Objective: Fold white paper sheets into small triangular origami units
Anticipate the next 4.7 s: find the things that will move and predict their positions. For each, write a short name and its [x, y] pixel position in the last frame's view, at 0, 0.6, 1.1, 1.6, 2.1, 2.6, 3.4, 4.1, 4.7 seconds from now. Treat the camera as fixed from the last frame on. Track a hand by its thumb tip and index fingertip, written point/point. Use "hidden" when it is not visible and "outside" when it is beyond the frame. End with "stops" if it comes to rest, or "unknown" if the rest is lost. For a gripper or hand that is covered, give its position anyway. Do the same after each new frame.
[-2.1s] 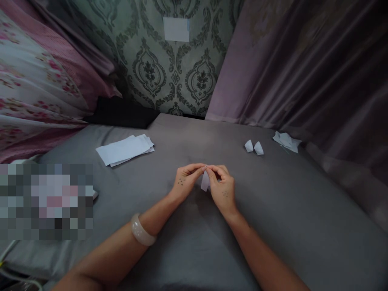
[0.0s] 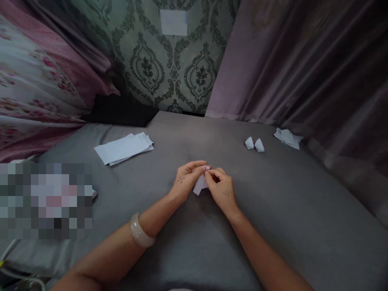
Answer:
small folded white paper: [202, 181] [205, 182] [206, 183] [204, 185] [202, 185] [202, 185] [205, 184] [204, 187] [210, 190]
left hand: [208, 167]/[207, 163] [206, 166]/[207, 162] [207, 169]/[207, 170] [204, 169]/[205, 170] [203, 170]/[204, 170] [204, 168]/[205, 170] [207, 167]/[207, 171] [209, 170]/[206, 174] [212, 174]/[210, 176]
right hand: [206, 171]/[203, 177] [203, 172]/[201, 177] [208, 170]/[207, 168] [207, 172]/[205, 168] [209, 175]/[202, 169] [213, 180]/[202, 167] [210, 171]/[205, 173] [207, 175]/[204, 176] [209, 175]/[210, 179]

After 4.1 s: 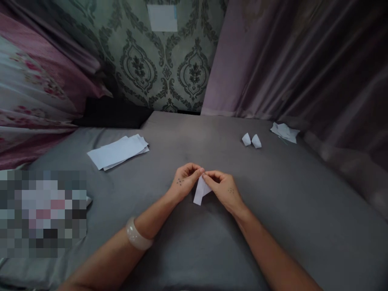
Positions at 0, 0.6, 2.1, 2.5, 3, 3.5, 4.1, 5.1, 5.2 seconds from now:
small folded white paper: [201, 188] [207, 190] [207, 173] [205, 173] [206, 167] [206, 166] [205, 167] [205, 173] [205, 173]
left hand: [206, 169]/[202, 173] [209, 174]/[207, 176] [203, 166]/[203, 164] [204, 167]/[204, 167] [203, 166]/[206, 165] [203, 167]/[206, 164] [203, 167]/[206, 163] [206, 170]/[210, 167] [207, 170]/[210, 167]
right hand: [203, 175]/[201, 176] [206, 175]/[207, 178] [207, 174]/[205, 177] [210, 172]/[213, 170] [213, 177]/[205, 173] [213, 179]/[204, 163] [211, 177]/[202, 161] [210, 169]/[204, 166] [210, 169]/[205, 167]

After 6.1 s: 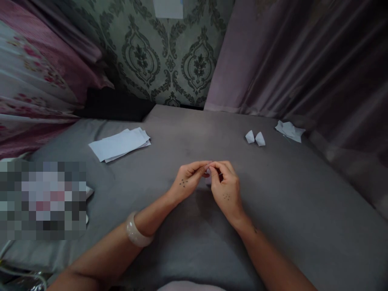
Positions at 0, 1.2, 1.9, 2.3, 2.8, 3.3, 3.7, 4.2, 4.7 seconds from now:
small folded white paper: [208, 173] [203, 178] [206, 179] [205, 180] [203, 181] [201, 182] [200, 182] [206, 179] [208, 184]
left hand: [209, 168]/[214, 164] [204, 161]/[207, 163] [208, 166]/[207, 166] [204, 167]/[205, 168] [205, 167]/[204, 168] [205, 164]/[205, 167] [206, 163]/[205, 165] [207, 165]/[206, 166] [210, 168]/[209, 169]
right hand: [213, 167]/[208, 166] [206, 169]/[206, 175] [206, 169]/[206, 172] [206, 170]/[205, 167] [206, 171]/[204, 165] [210, 175]/[202, 163] [210, 180]/[201, 165] [214, 165]/[208, 168] [210, 170]/[206, 171]

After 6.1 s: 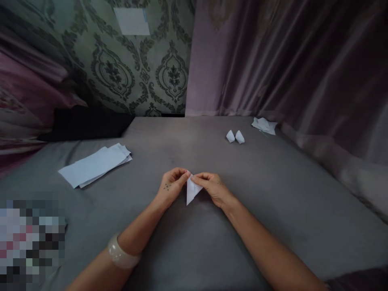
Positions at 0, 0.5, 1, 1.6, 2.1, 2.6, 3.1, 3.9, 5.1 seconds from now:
small folded white paper: [192, 189] [197, 188] [199, 179] [195, 180] [186, 173] [186, 175] [186, 177] [196, 183] [191, 183]
left hand: [193, 173]/[190, 176] [193, 172]/[194, 174] [197, 178]/[198, 177] [197, 181]/[197, 179] [182, 178]/[184, 175] [184, 178]/[188, 166] [184, 177]/[190, 168] [196, 186]/[198, 170] [195, 177]/[194, 180]
right hand: [191, 178]/[191, 180] [195, 177]/[196, 177] [201, 170]/[200, 172] [197, 173]/[195, 174] [187, 181]/[192, 173] [192, 179]/[191, 182] [195, 180]/[194, 179] [201, 172]/[201, 177] [191, 183]/[190, 183]

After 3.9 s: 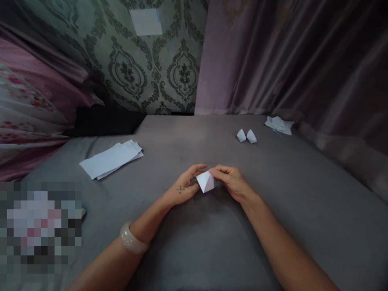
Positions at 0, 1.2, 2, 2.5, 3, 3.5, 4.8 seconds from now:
left hand: [205, 185]/[207, 168] [204, 176]/[202, 178] [204, 175]/[200, 178] [202, 172]/[197, 181] [201, 172]/[200, 178] [196, 173]/[196, 176] [196, 178]/[198, 181]
right hand: [210, 171]/[210, 175] [200, 181]/[199, 181] [205, 175]/[203, 176] [203, 179]/[203, 179] [204, 176]/[202, 176] [205, 175]/[204, 176] [206, 180]/[200, 178]

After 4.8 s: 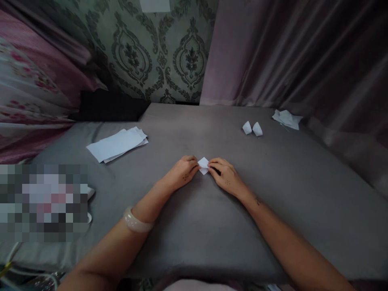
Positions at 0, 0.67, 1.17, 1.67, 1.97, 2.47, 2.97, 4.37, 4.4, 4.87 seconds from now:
left hand: [201, 167]/[202, 169] [199, 161]/[199, 165] [199, 161]/[197, 165] [198, 161]/[197, 165] [198, 161]/[197, 165] [199, 160]/[197, 165] [198, 159]/[197, 164] [195, 171]/[197, 169] [195, 171]/[197, 169] [191, 170]/[197, 163]
right hand: [210, 169]/[204, 167] [210, 162]/[209, 165] [209, 161]/[210, 165] [209, 161]/[210, 166] [208, 160]/[211, 165] [208, 160]/[211, 165] [209, 160]/[211, 165] [205, 170]/[199, 164] stops

